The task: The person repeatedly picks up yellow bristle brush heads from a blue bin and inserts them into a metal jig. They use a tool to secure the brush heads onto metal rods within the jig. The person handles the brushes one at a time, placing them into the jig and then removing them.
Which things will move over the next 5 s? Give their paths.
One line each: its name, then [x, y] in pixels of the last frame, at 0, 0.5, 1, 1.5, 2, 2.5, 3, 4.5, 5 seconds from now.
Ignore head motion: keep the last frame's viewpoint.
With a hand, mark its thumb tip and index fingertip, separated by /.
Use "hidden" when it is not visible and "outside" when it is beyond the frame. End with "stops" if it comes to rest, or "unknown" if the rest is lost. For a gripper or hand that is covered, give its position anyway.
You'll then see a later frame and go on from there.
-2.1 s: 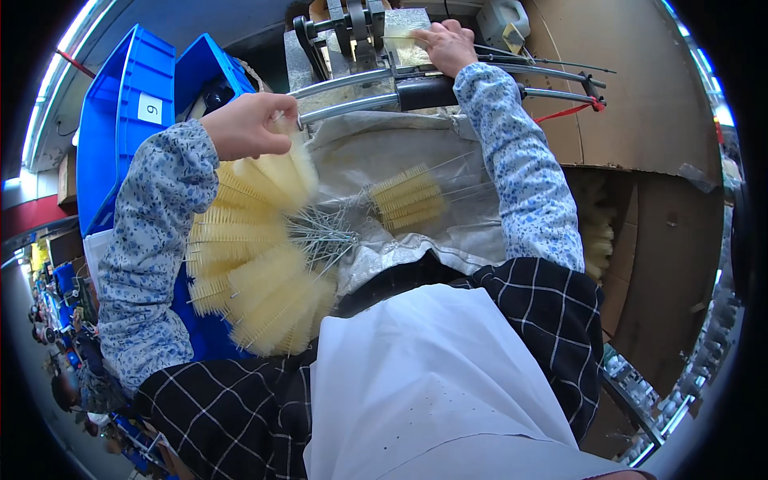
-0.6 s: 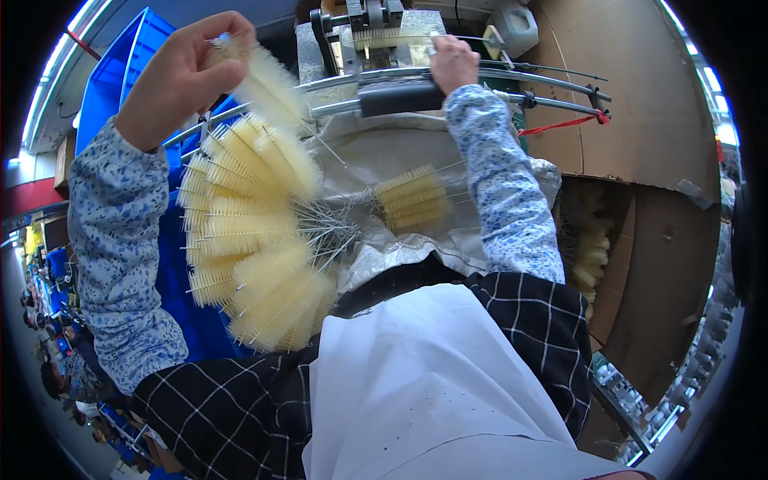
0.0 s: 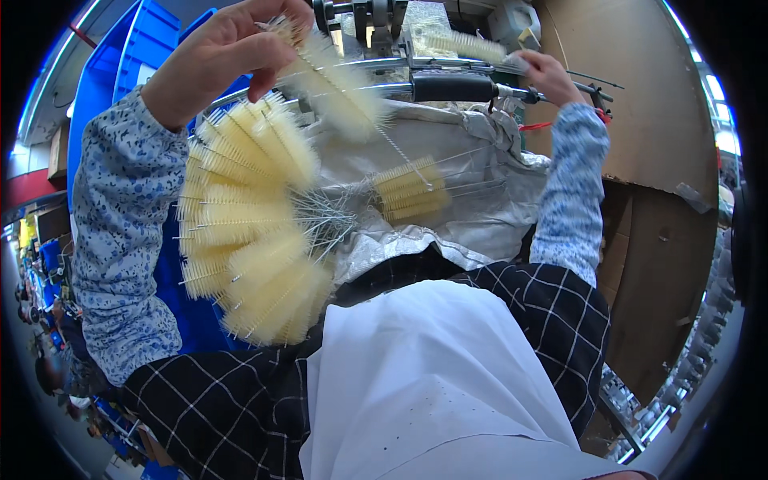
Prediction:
yellow bristle brush: [334, 86] [423, 36] [425, 34] [431, 28] [413, 28] [354, 31] [438, 27] [415, 202] [415, 202]
yellow bristle brush: hidden hidden [276, 133] [276, 112] [276, 93] [274, 102] [287, 87] [425, 33] [430, 26]
sliding jig carriage with black grip: [451, 88] [451, 88] [451, 88] [451, 88] [424, 84] [354, 91] [447, 85] [436, 87] [436, 87]
left hand: [285, 52]/[304, 37] [298, 127]/[308, 93] [258, 142]/[263, 128] [242, 105]/[251, 83] [236, 93]/[248, 67] [239, 94]/[254, 70] [249, 82]/[260, 54] [269, 111]/[285, 92] [265, 109]/[284, 87]
right hand: [512, 62]/[504, 55] [441, 56]/[432, 37] [442, 41]/[437, 30] [459, 41]/[460, 17] [449, 44]/[450, 31] [398, 43]/[397, 36] [485, 31]/[483, 25] [438, 42]/[428, 31] [451, 38]/[451, 16]

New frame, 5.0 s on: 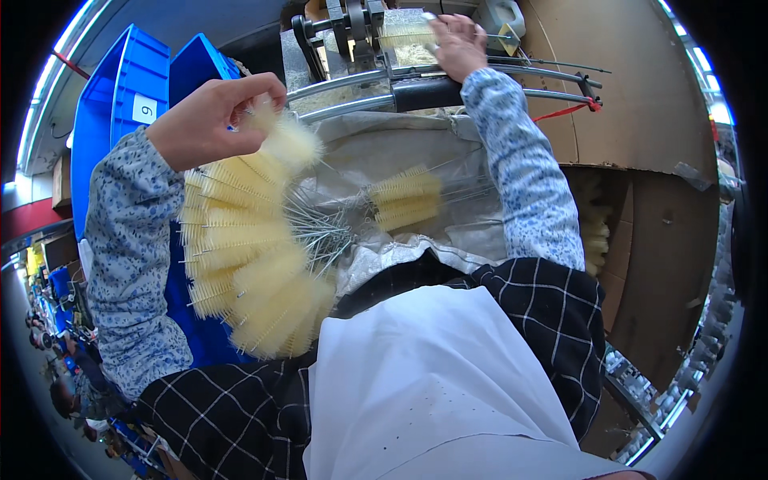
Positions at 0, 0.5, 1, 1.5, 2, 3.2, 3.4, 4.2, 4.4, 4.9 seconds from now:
yellow bristle brush: [410, 34] [391, 37] [342, 43] [422, 38] [415, 189] hidden hidden hidden hidden hidden
yellow bristle brush: [286, 134] [267, 130] [294, 116] [266, 124] [366, 125] [406, 40] [408, 36] [360, 44] [337, 46] [422, 35]
yellow bristle brush: hidden hidden hidden hidden hidden [246, 181] [246, 154] [238, 147] [246, 142] [246, 148]
sliding jig carriage with black grip: [426, 94] [405, 97] [346, 105] [442, 94] [428, 93] [428, 93] [428, 93] [367, 103] [339, 107] [441, 92]
left hand: [253, 134]/[270, 111] [235, 132]/[252, 104] [255, 122]/[275, 95] [229, 125]/[241, 98] [326, 120]/[335, 86] [207, 180]/[217, 152] [207, 165]/[217, 132] [199, 149]/[210, 114] [211, 147]/[227, 110] [205, 146]/[208, 119]
right hand: [436, 43]/[434, 21] [433, 49]/[433, 34] [382, 54]/[382, 44] [472, 35]/[471, 27] [457, 120]/[437, 102] [419, 46]/[412, 32] [426, 42]/[419, 27] [403, 54]/[404, 43] [378, 54]/[379, 44] [466, 33]/[468, 24]

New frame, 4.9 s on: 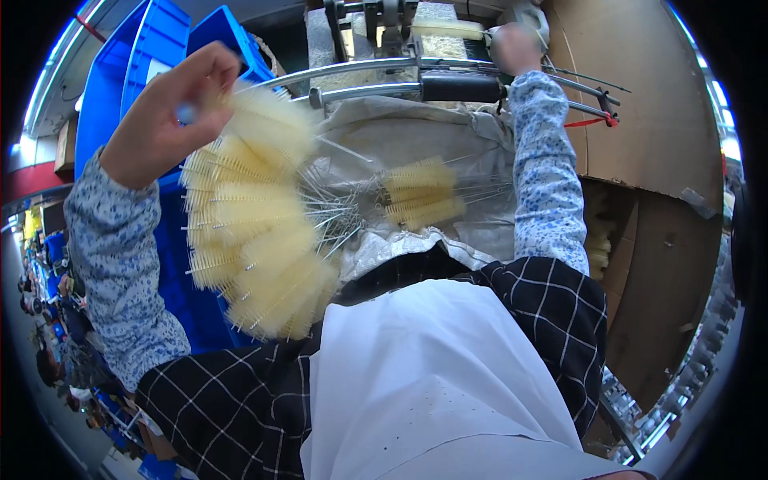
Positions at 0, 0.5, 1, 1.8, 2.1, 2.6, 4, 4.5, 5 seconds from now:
yellow bristle brush: [451, 29] [436, 186] hidden hidden hidden hidden hidden hidden hidden
yellow bristle brush: [266, 120] [383, 110] [435, 36] [431, 27] [445, 28] [366, 30] [492, 21] hidden hidden
yellow bristle brush: hidden hidden [259, 210] [275, 192] [234, 158] [231, 152] [322, 155] [357, 145] [437, 34]
sliding jig carriage with black grip: [461, 88] [455, 85] [455, 85] [455, 85] [455, 85] [368, 90] [464, 84] stops
left hand: [222, 113]/[229, 85] [341, 106]/[341, 83] [247, 238]/[252, 193] [240, 201]/[250, 175] [188, 182]/[195, 147] [182, 179]/[186, 143] [270, 161]/[276, 133] [320, 182]/[330, 129] [249, 244]/[267, 206]
right hand: [492, 32]/[494, 24] [458, 115]/[439, 92] [458, 46]/[450, 33] [451, 36]/[446, 16] [480, 44]/[485, 29] [409, 44]/[411, 31] [550, 63]/[542, 52] [402, 140]/[382, 115] [457, 41]/[446, 30]

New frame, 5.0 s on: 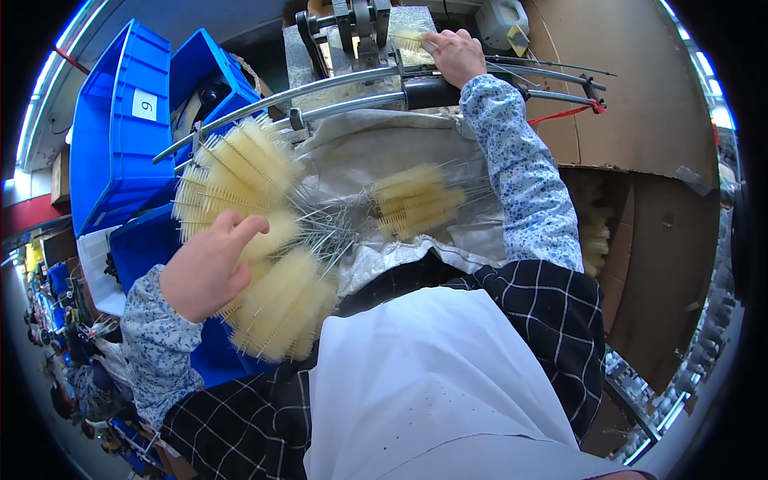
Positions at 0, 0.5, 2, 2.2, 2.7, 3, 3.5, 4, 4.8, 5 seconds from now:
yellow bristle brush: [414, 41] [412, 40] [348, 43] [404, 35] [457, 40] hidden hidden hidden hidden hidden
yellow bristle brush: [266, 236] [231, 204] [258, 175] [228, 192] [279, 197] [379, 164] [417, 41] [413, 34] [387, 39] [350, 43]
yellow bristle brush: hidden hidden hidden hidden hidden hidden [274, 264] [241, 241] [172, 239] [180, 236]
sliding jig carriage with black grip: [432, 92] [432, 92] [352, 102] [411, 97] [439, 94] [439, 94] [439, 94] [439, 94] [392, 97] [356, 102]
left hand: [245, 265]/[259, 228] [196, 226]/[204, 183] [215, 190]/[235, 149] [181, 212]/[189, 177] [235, 203]/[242, 180] [330, 188]/[342, 159] [250, 307]/[267, 275] [209, 271]/[215, 238] [137, 279]/[116, 245] [145, 277]/[126, 237]
right hand: [435, 46]/[423, 36] [428, 45]/[423, 35] [390, 53]/[390, 41] [445, 48]/[444, 36] [507, 59]/[497, 51] [423, 169]/[393, 142] [439, 49]/[427, 38] [429, 43]/[419, 29] [424, 48]/[427, 37] [393, 51]/[395, 42]

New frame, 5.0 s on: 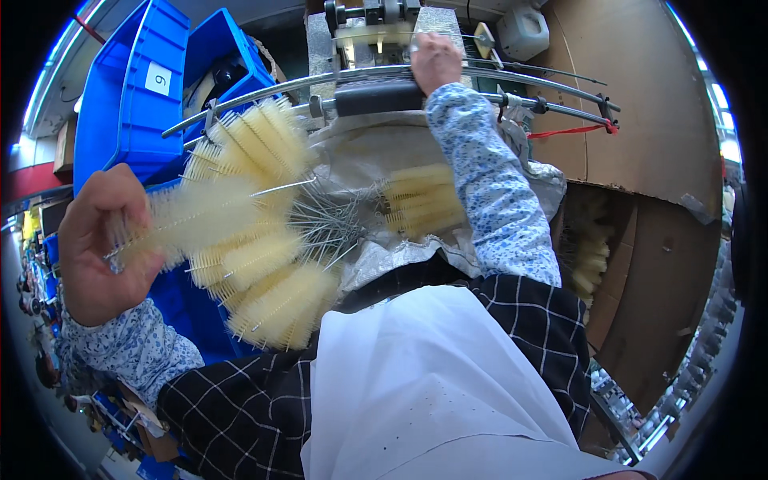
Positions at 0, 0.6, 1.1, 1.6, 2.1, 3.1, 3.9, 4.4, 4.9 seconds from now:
yellow bristle brush: [376, 36] [450, 35] [467, 68] [410, 159] stops
yellow bristle brush: [190, 220] [207, 206] [311, 157] [434, 48] [434, 38] [443, 34] [367, 36] [446, 36] [454, 34]
yellow bristle brush: hidden [263, 255] [263, 255] [263, 255] [268, 245] [264, 249] [269, 250] [244, 251] [257, 249]
sliding jig carriage with black grip: [378, 97] [457, 95] [456, 97] [456, 97] [456, 97] [456, 97] [363, 101] [453, 96] [468, 95]
left hand: [149, 259]/[132, 217] [160, 234]/[150, 194] [267, 171]/[276, 131] [249, 261]/[270, 205] [237, 271]/[251, 245] [221, 282]/[228, 258] [229, 288]/[236, 265] [208, 280]/[209, 259] [217, 277]/[224, 254]
right hand: [418, 48]/[420, 40] [484, 50]/[484, 41] [536, 88]/[523, 70] [455, 71]/[445, 52] [459, 48]/[450, 36] [484, 51]/[489, 36] [406, 49]/[408, 40] [483, 51]/[484, 39] [512, 45]/[503, 36]

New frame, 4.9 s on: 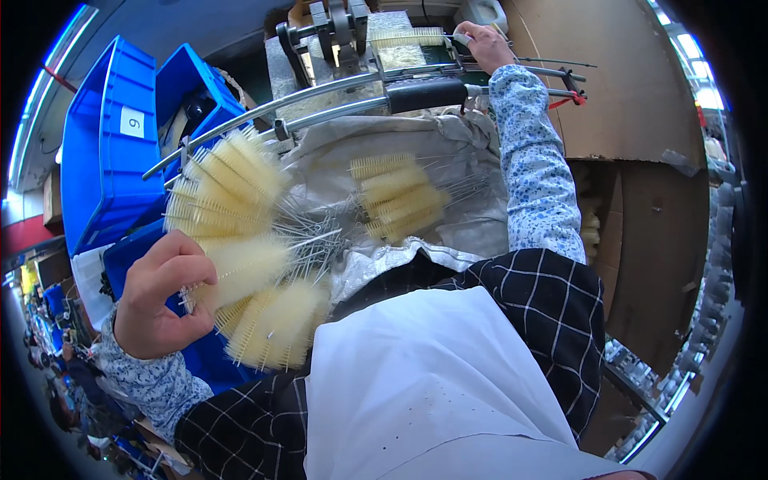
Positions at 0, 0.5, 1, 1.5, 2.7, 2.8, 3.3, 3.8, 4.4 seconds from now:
yellow bristle brush: [410, 37] [445, 52] [466, 132] [478, 120] [504, 141] [504, 142] [501, 142] [462, 146] [405, 170]
yellow bristle brush: [240, 269] [261, 252] hidden hidden hidden hidden hidden hidden hidden
scissors on red cord: hidden hidden hidden [580, 123] [538, 145] [535, 145] [531, 142] hidden hidden
left hand: [206, 301]/[209, 277] [255, 255]/[258, 179] [442, 167]/[432, 139] [446, 155]/[448, 108] [475, 163]/[483, 119] [474, 164]/[482, 120] [467, 162]/[486, 119] [426, 160]/[442, 123] [413, 181]/[431, 147]
right hand: [469, 38]/[459, 31] [520, 72]/[519, 58] [527, 115]/[540, 105] [599, 139]/[590, 123] [543, 169]/[539, 166] [541, 166]/[535, 163] [533, 163]/[528, 160] [565, 131]/[586, 116] [465, 231]/[449, 216]

